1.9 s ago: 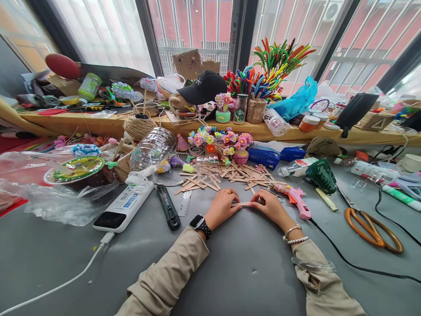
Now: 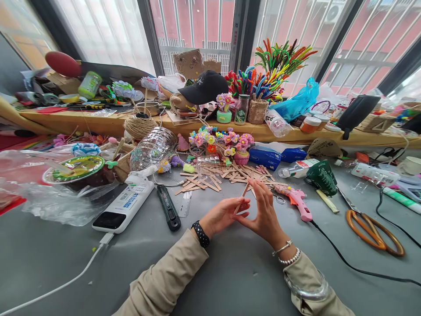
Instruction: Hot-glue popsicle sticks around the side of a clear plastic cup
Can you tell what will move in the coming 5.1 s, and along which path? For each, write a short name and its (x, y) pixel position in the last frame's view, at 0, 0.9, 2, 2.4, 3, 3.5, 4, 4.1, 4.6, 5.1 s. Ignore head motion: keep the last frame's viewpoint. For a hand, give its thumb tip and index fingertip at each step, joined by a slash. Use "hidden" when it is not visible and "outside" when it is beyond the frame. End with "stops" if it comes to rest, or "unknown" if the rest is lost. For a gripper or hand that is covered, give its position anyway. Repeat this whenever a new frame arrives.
wooden popsicle stick: (241, 198) (241, 198) (244, 197) (243, 197) (252, 193) (266, 188) (276, 186) (273, 181) (249, 172) (245, 187)
clear plastic cup: (209, 163) (209, 163) (209, 163) (211, 165) (236, 190) (242, 212) (253, 205) (249, 201) (233, 189) (231, 188)
left hand: (242, 199)/(248, 202) (242, 199)/(246, 201) (200, 161)/(194, 154) (204, 162)/(201, 153) (228, 179)/(227, 178) (234, 186)/(240, 195) (238, 201)/(242, 197) (234, 199)/(239, 193) (226, 191)/(229, 188) (221, 187)/(226, 189)
right hand: (236, 214)/(253, 183) (237, 214)/(253, 182) (237, 212)/(256, 182) (237, 213)/(253, 181) (251, 207)/(267, 176) (262, 198)/(282, 178) (274, 197)/(295, 174) (269, 195)/(290, 172) (245, 188)/(263, 152) (242, 206)/(247, 167)

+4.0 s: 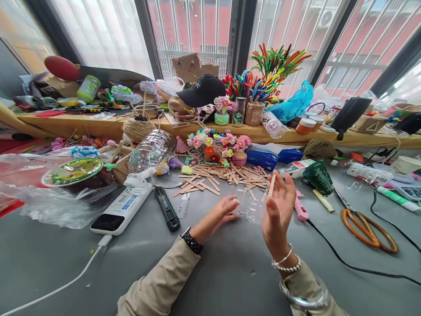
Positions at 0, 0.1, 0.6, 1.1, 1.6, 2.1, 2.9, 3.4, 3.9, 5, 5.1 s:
wooden popsicle stick: (272, 186) (269, 181) (246, 173) (242, 188) (235, 183) hidden hidden (235, 185) stops
clear plastic cup: (250, 205) (247, 201) (229, 190) (227, 189) (228, 186) (226, 188) stops
left hand: (236, 202)/(240, 198) (232, 199)/(237, 194) (224, 192)/(227, 189) (219, 188)/(224, 190) stops
right hand: (270, 197)/(290, 174) (266, 195)/(285, 173) (242, 188)/(259, 153) (239, 207)/(243, 168) (236, 198)/(233, 164) unknown

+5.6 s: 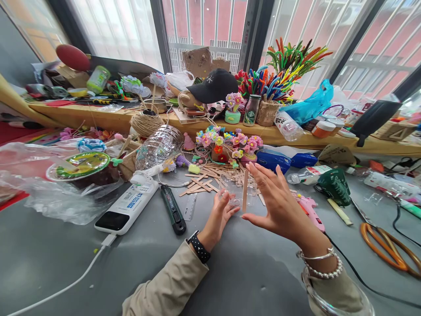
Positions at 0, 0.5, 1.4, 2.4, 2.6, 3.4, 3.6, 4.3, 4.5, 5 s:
wooden popsicle stick: (245, 190) (245, 190) (246, 192) (245, 204) (246, 199) (239, 185) (239, 187) (239, 186) (237, 184) (233, 187)
clear plastic cup: (236, 192) (236, 192) (237, 193) (231, 187) (236, 190) (239, 187) (240, 188) (237, 188) (232, 185) (224, 188)
left hand: (226, 192)/(227, 189) (227, 192)/(230, 189) (228, 194)/(230, 189) (228, 192)/(217, 174) (229, 198)/(225, 179) (231, 206)/(226, 179) (233, 210)/(227, 179) (232, 208)/(227, 177) (231, 203)/(219, 177) (218, 186)/(219, 181)
right hand: (246, 211)/(249, 168) (245, 210)/(249, 167) (245, 210)/(249, 166) (251, 198)/(251, 188) (253, 192)/(252, 181) (266, 183)/(263, 164) (260, 181)/(259, 169) (254, 183)/(248, 171) (250, 186)/(260, 165) (228, 209)/(238, 173)

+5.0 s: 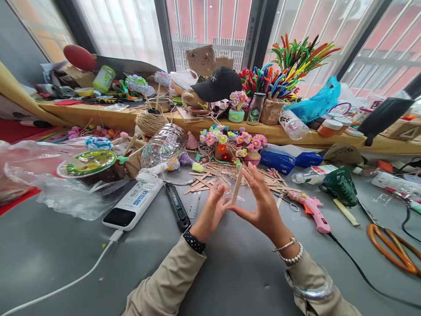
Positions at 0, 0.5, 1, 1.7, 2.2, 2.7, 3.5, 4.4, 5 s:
right hand: (232, 207)/(243, 171) (234, 207)/(234, 189) (235, 206)/(238, 189) (236, 206)/(238, 189) (236, 206)/(240, 189) (237, 205)/(239, 188) (238, 203)/(239, 185) (238, 204)/(239, 186) (241, 201)/(246, 177)

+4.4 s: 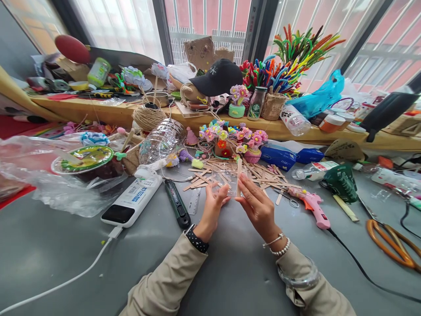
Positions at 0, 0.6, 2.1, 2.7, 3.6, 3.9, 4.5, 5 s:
wooden popsicle stick: (239, 177) (241, 178) (251, 187) (262, 200) (256, 199) (255, 193) (245, 184) (242, 191)
clear plastic cup: (226, 182) (226, 181) (231, 182) (240, 187) (242, 185) (241, 184) (244, 196) (236, 192)
left hand: (226, 185)/(220, 182) (226, 184)/(218, 179) (241, 205)/(210, 174) (246, 219)/(218, 182) (240, 214)/(222, 171) (239, 203)/(223, 172) (227, 184)/(236, 183) (230, 190)/(226, 173)
right hand: (238, 200)/(240, 183) (241, 197)/(247, 174) (256, 183)/(249, 170) (265, 198)/(259, 184) (262, 196)/(264, 198) (259, 189)/(258, 192) (262, 177)/(260, 193) (251, 190)/(255, 199)

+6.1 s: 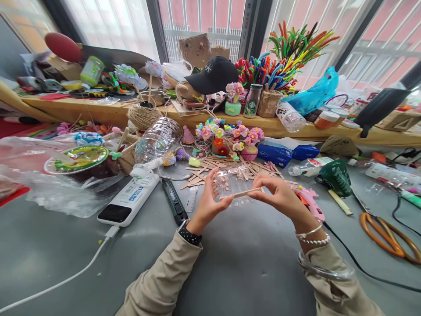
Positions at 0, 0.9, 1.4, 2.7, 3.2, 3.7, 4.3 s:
wooden popsicle stick: (247, 192) (239, 185) (245, 186) (239, 177) (253, 159) (260, 179) (265, 194)
clear plastic cup: (233, 187) (238, 188) (231, 177) (222, 176) (225, 181) (215, 172) (219, 175)
left hand: (232, 197)/(219, 169) (225, 189)/(223, 175) (225, 188)/(212, 172) (226, 185)/(208, 171) (232, 194)/(214, 175) (207, 176)/(203, 170) (220, 181)/(213, 173)
right hand: (249, 195)/(255, 199) (252, 181)/(252, 186) (250, 179)/(249, 179) (233, 198)/(248, 160) (251, 182)/(256, 163) (254, 177)/(250, 176) (266, 195)/(268, 196)

